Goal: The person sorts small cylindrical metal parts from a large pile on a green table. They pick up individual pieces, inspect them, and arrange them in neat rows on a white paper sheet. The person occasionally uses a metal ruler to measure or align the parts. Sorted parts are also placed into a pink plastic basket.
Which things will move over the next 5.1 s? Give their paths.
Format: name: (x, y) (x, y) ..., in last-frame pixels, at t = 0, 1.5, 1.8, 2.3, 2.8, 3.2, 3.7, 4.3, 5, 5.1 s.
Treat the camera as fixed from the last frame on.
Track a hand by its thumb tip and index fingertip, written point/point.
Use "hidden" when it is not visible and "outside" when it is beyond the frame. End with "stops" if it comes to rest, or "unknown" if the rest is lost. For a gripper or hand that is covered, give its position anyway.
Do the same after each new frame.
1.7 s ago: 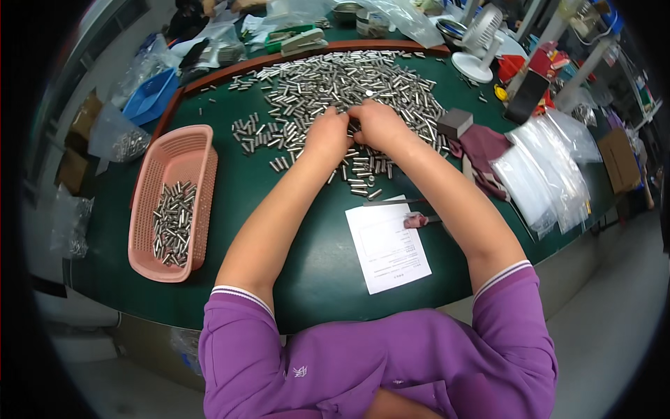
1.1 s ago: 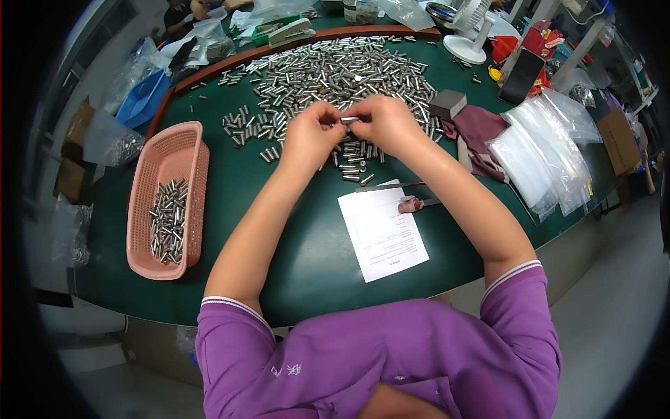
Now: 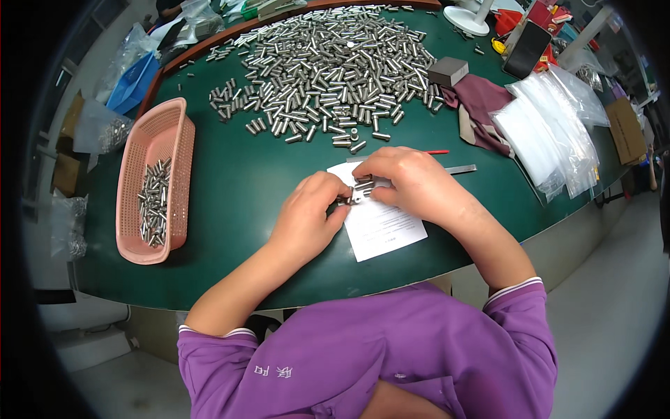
bunch of small metal cylinders: (358, 192) (355, 200) (353, 203) (353, 206) (348, 195) (361, 200) (347, 206) (359, 203) (352, 213) (351, 214)
left hand: (344, 210)/(343, 195) (343, 218)/(346, 181) (345, 224)/(350, 182) (352, 224)/(345, 195) (347, 206)/(338, 179) (298, 204)/(299, 180) (341, 228)/(337, 199) (355, 220)/(353, 196) (338, 236)/(346, 179) (335, 236)/(344, 180)
right hand: (378, 193)/(362, 175) (374, 214)/(370, 189) (374, 216)/(377, 192) (374, 215)/(362, 191) (369, 196)/(362, 184) (392, 175)/(381, 152) (377, 206)/(360, 192) (379, 210)/(372, 189) (381, 223)/(364, 196) (380, 224)/(362, 195)

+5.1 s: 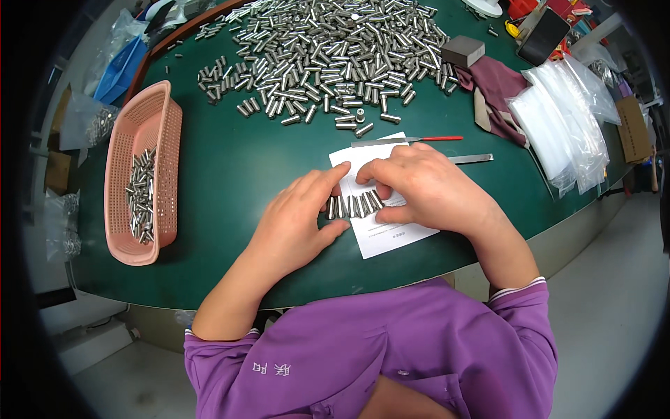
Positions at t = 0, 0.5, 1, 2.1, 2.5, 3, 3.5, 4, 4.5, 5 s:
bunch of small metal cylinders: (355, 204) (352, 206) (341, 207) (359, 205) (365, 206) (368, 203) (376, 203) stops
flat metal tool with cloth-wrapped end: (457, 159) (457, 159) (457, 159) (457, 159) (457, 159) (429, 164) (438, 108) (452, 135) (491, 158) (481, 164)
left hand: (337, 227)/(348, 166) (327, 223)/(337, 165) (295, 204)/(324, 162) (322, 218)/(355, 195) (339, 231)/(358, 194) (352, 231)/(364, 191) (359, 187)/(362, 176) (361, 182)/(362, 177) stops
right hand: (387, 215)/(368, 184) (384, 217)/(366, 187) (383, 218)/(364, 190) (385, 203)/(371, 181) (385, 189)/(371, 170) (427, 172)/(425, 155) (406, 121)/(412, 91) (391, 126)/(401, 101) (477, 105)/(424, 151) (468, 107)/(423, 149)

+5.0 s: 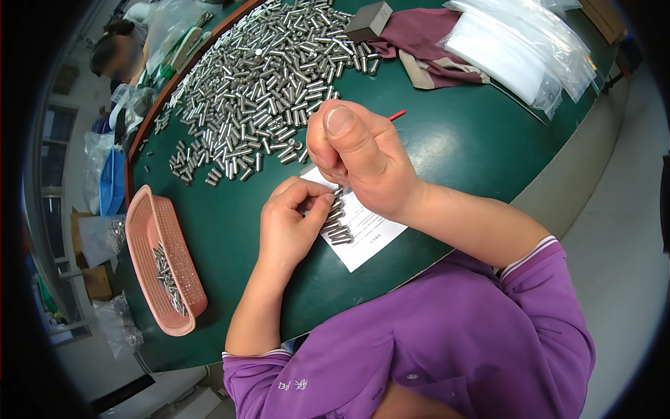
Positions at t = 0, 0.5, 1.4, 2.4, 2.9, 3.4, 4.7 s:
flat metal tool with cloth-wrapped end: (341, 173) (343, 176) (345, 180) (346, 186) (346, 190) hidden hidden
right hand: (334, 104)/(331, 162) (285, 109)/(300, 158) (319, 99)/(330, 153) (309, 111)/(318, 161) (325, 101)/(335, 157) (327, 105)/(330, 162) (326, 100)/(336, 159)

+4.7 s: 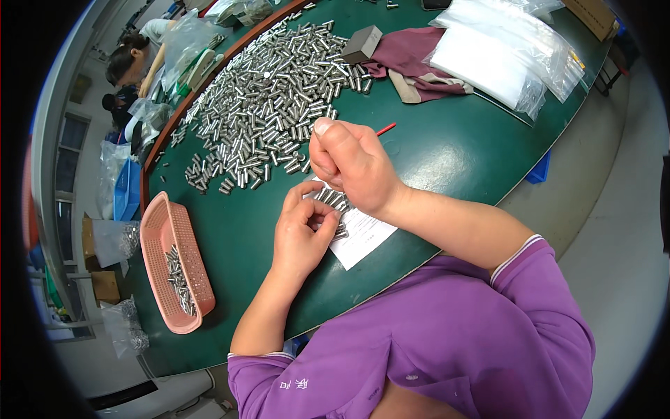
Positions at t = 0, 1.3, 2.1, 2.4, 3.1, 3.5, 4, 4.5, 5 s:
bunch of small metal cylinders: (336, 209) (336, 209) (336, 209) (336, 209) (336, 209) (324, 222) (320, 228) (329, 245) (330, 237)
flat metal tool with cloth-wrapped end: hidden (352, 241) (348, 245) (350, 250) (305, 265) (358, 164) (389, 162) stops
left hand: (335, 215)/(329, 215) (337, 221)/(332, 219) (340, 237)/(331, 227) (343, 230)/(334, 227) (346, 229)/(333, 222) (344, 237)/(314, 182) (346, 240)/(304, 182) (356, 262)/(328, 208) (354, 247)/(338, 211)
right hand: (320, 117)/(331, 166) (348, 134)/(351, 183) (351, 133)/(355, 183) (347, 146)/(353, 194) (324, 159)/(330, 196) (354, 157)/(370, 153) (365, 195)/(338, 192) (378, 232)/(354, 212) (380, 232)/(359, 210)

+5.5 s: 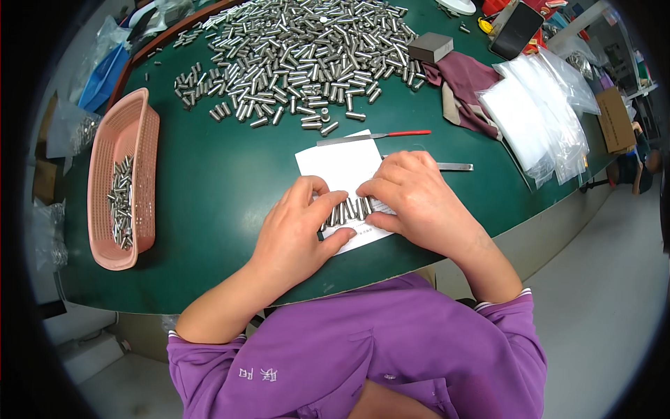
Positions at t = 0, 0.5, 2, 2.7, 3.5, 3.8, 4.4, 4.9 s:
bunch of small metal cylinders: (348, 211) (349, 212) (342, 212) (358, 210) (373, 203) (370, 206) (362, 209) (368, 207)
small metal cylinder: hidden hidden (319, 215) (336, 221) (353, 219) (349, 220) (339, 220) (345, 219)
left hand: (343, 232)/(342, 199) (340, 229)/(341, 200) (305, 223)/(319, 194) (322, 234)/(336, 197) (340, 241)/(348, 184) (339, 239)/(345, 185) (335, 237)/(341, 179) (342, 239)/(342, 174)
right hand: (378, 217)/(368, 194) (378, 221)/(365, 196) (396, 205)/(388, 207) (409, 198)/(400, 198) (418, 190)/(407, 185) (415, 194)/(403, 192) (412, 197)/(400, 196) unknown

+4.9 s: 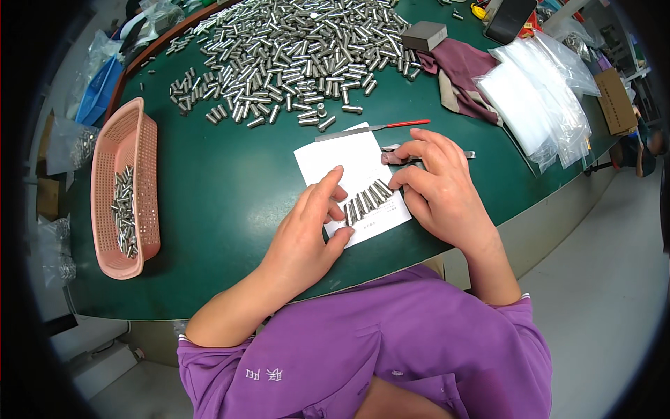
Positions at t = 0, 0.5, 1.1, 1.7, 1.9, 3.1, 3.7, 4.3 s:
small metal cylinder: (348, 214) (335, 198) (321, 176) (311, 167) (318, 169) (319, 167) (316, 164) (307, 159)
red-handled metal file: (373, 128) (374, 128) (375, 126) (362, 138) (351, 155) (329, 164) (346, 149) (374, 129)
left hand: (346, 233)/(342, 168) (334, 214)/(318, 154) (325, 190)/(318, 161) (315, 179)/(304, 152) (320, 183)/(310, 157) (320, 180)/(309, 155) (314, 176)/(308, 147) (308, 172)/(304, 143)

